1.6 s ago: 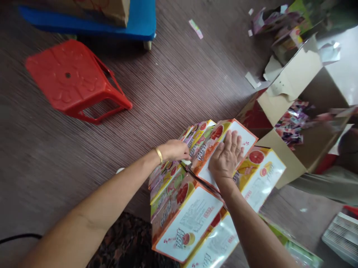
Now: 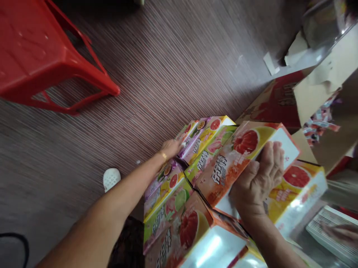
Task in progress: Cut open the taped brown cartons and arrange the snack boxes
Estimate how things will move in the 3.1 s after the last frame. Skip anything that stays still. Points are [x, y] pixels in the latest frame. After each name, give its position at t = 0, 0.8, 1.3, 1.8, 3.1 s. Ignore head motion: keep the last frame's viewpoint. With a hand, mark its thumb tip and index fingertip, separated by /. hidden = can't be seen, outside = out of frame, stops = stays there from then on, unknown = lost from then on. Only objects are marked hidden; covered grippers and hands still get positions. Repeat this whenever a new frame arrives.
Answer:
pale green utility knife: [182, 145] [173, 131] [163, 149] [135, 195] [163, 187]
left hand: [184, 145]/[181, 147] [174, 133]/[171, 136] [163, 150]/[161, 152] [131, 201]/[129, 202] [160, 194]/[160, 188]
right hand: [254, 164]/[271, 141] [250, 167]/[268, 143] [252, 165]/[271, 142] outside/[294, 236] [206, 255]/[216, 234]

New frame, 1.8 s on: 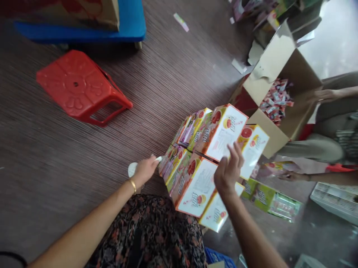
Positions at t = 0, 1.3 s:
pale green utility knife: [158, 159] [173, 159]
left hand: [157, 161]/[155, 165] [172, 162]/[171, 161]
right hand: [222, 157]/[226, 144] [202, 180]/[206, 169]

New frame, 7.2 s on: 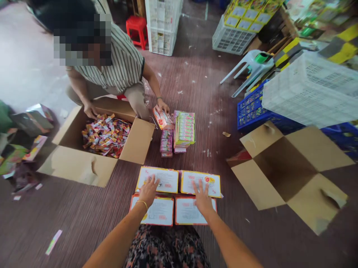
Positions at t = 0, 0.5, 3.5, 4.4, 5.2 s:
snack box stack with orange-edged top: [153, 211] [156, 210] [144, 192] stops
snack box stack with yellow-edged top: [158, 180] [155, 176] [165, 178] [165, 181] [167, 181]
snack box stack with orange-edged top: [194, 211] [197, 192] [214, 209] stops
snack box stack with yellow-edged top: [201, 184] [195, 165] [192, 159] stops
left hand: [150, 188]/[159, 180] [148, 184]/[156, 176] [130, 187]/[131, 190] [131, 189]/[131, 190] [130, 190]/[131, 189]
right hand: [198, 203]/[192, 182] [200, 182]/[188, 168] [147, 152]/[147, 153] [143, 163]/[148, 157] [144, 163]/[141, 161]

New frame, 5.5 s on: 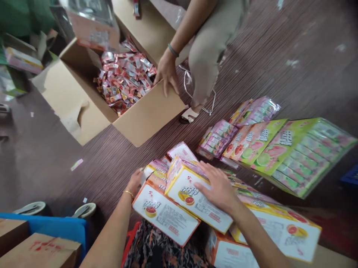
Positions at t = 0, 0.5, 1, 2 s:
snack box stack with orange-edged top: [166, 211] [166, 211] [171, 197] [176, 167]
snack box stack with yellow-edged top: [197, 194] [195, 183] [200, 178] [213, 161]
snack box stack with orange-edged top: [232, 253] [232, 253] [215, 226] [209, 224]
snack box stack with yellow-edged top: [280, 231] [280, 231] [283, 222] [270, 211]
left hand: [147, 171]/[147, 169] [142, 155]/[143, 155] [198, 185]/[211, 178] [214, 167]/[224, 165]
right hand: [195, 180]/[196, 164] [208, 187]/[216, 168] [257, 221]/[270, 208] [254, 213]/[257, 199]

